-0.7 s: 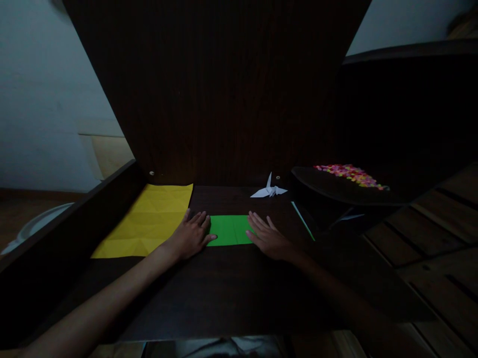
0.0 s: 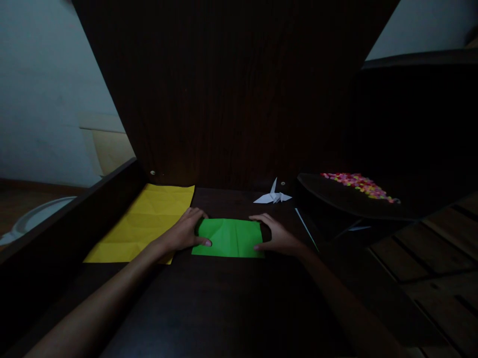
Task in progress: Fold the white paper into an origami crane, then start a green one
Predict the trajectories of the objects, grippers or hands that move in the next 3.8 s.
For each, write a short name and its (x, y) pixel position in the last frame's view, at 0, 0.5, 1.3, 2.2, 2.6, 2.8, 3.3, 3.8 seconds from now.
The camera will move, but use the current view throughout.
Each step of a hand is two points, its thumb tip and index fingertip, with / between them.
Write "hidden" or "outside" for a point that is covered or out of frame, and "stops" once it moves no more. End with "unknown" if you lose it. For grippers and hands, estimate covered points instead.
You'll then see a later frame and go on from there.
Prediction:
green origami paper: (229, 238) (232, 232) (234, 231) (235, 232) (234, 235) (234, 236) (228, 224) (239, 274)
left hand: (211, 245)/(208, 223) (215, 232)/(214, 221) (217, 236)/(215, 229) (215, 224)/(215, 227) (215, 220)/(215, 225) (213, 220)/(214, 224) (208, 218)/(208, 213) (225, 251)/(223, 240)
right hand: (254, 249)/(249, 220) (256, 231)/(252, 221) (256, 233)/(253, 230) (258, 234)/(254, 229) (257, 236)/(253, 232) (257, 236)/(253, 229) (260, 225)/(260, 221) (252, 232)/(247, 225)

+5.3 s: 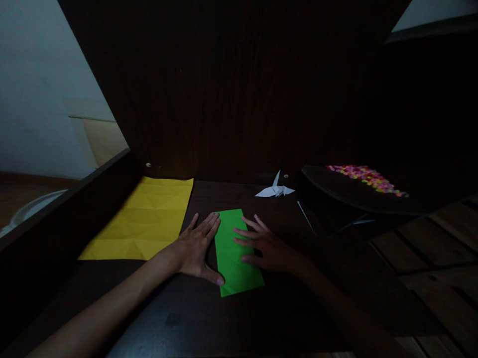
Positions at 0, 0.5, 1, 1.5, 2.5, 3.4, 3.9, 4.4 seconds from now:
green origami paper: (235, 249) (237, 248) (235, 235) stops
left hand: (220, 280)/(223, 220) (220, 278)/(223, 221) (220, 274)/(219, 218) (218, 273)/(227, 231) (217, 274)/(220, 264) (230, 256)/(237, 241) (232, 274)/(239, 235) (231, 262)/(237, 232)
right hand: (243, 263)/(231, 243) (232, 262)/(211, 253) (225, 242)/(213, 229) (230, 232)/(215, 225) (222, 216)/(216, 203) (223, 212)/(221, 196) (228, 202)/(226, 189) (229, 226)/(227, 205)

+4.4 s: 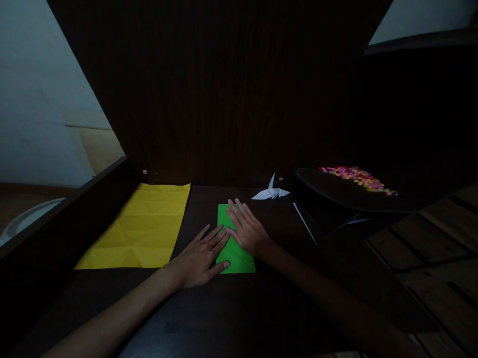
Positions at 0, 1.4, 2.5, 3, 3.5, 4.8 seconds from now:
green origami paper: (235, 238) (232, 240) (235, 247) (232, 257) (226, 227) (230, 230)
left hand: (228, 266)/(234, 236) (216, 233)/(209, 215) (231, 239)/(231, 247) (229, 240)/(227, 230) (210, 220)/(209, 216) (202, 228)/(209, 221)
right hand: (227, 230)/(224, 209) (237, 245)/(241, 222) (240, 238)/(241, 231) (236, 247)/(237, 239) (250, 228)/(254, 228) (256, 233)/(252, 227)

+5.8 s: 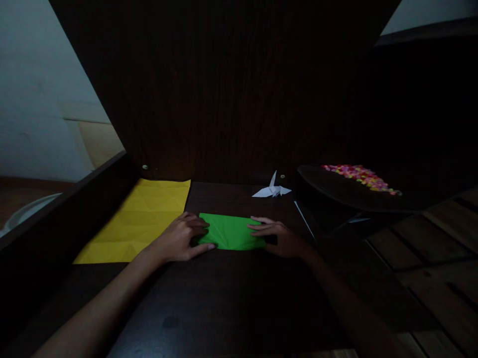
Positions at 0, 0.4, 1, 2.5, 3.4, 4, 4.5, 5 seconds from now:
green origami paper: (231, 232) (229, 233) (227, 237) (230, 243) (229, 239) (228, 226) (228, 227) (226, 246)
left hand: (213, 246)/(212, 235) (226, 258)/(230, 248) (229, 260)/(225, 251) (228, 259)/(233, 249) (229, 250)/(229, 252) (216, 223)/(218, 224) (220, 234)/(220, 234) (240, 262)/(242, 252)
right hand: (260, 247)/(248, 235) (261, 244)/(248, 236) (261, 246)/(251, 237) (249, 229)/(249, 236) (248, 236)/(247, 225) (255, 229)/(256, 212) (269, 232)/(266, 232) (237, 242)/(233, 233)

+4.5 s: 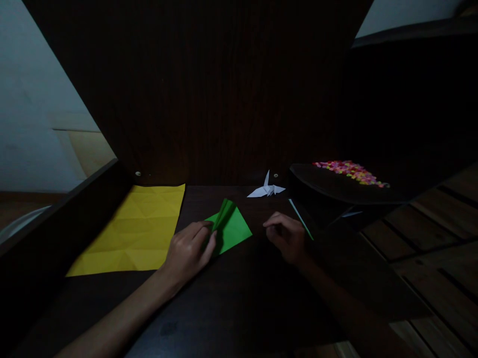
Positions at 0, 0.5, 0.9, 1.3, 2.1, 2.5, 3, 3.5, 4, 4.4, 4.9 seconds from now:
green origami paper: (223, 230) (222, 249) (227, 254) (248, 266) (233, 263) stops
left hand: (215, 237)/(215, 237) (236, 263)/(238, 253) (204, 225)/(207, 212) (219, 232)/(219, 231) (220, 237)/(221, 226) (229, 258)/(227, 232) (227, 258)/(225, 224) (227, 263)/(231, 232) (228, 263)/(231, 232) (228, 263)/(229, 230) (230, 258)/(229, 231)
right hand: (263, 231)/(260, 231) (233, 243)/(229, 235) (246, 234)/(240, 225) (249, 235)/(243, 226) (245, 234)/(246, 227) (247, 237)/(239, 231) (243, 248)/(231, 235) (246, 246)/(231, 238) (252, 244)/(235, 239) (257, 255)/(237, 246) (240, 256)/(229, 237)

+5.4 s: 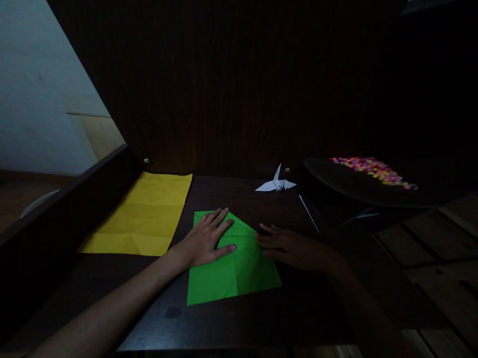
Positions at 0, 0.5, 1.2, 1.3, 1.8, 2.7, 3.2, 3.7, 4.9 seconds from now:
left hand: (236, 250)/(234, 222) (234, 251)/(235, 222) (228, 233)/(223, 210) (224, 230)/(217, 208) (221, 227)/(217, 209) (212, 219)/(215, 209) (224, 241)/(236, 233) (231, 254)/(240, 232) (232, 258)/(240, 241)
right hand: (263, 255)/(250, 243) (259, 235)/(251, 233) (241, 244)/(232, 223) stops

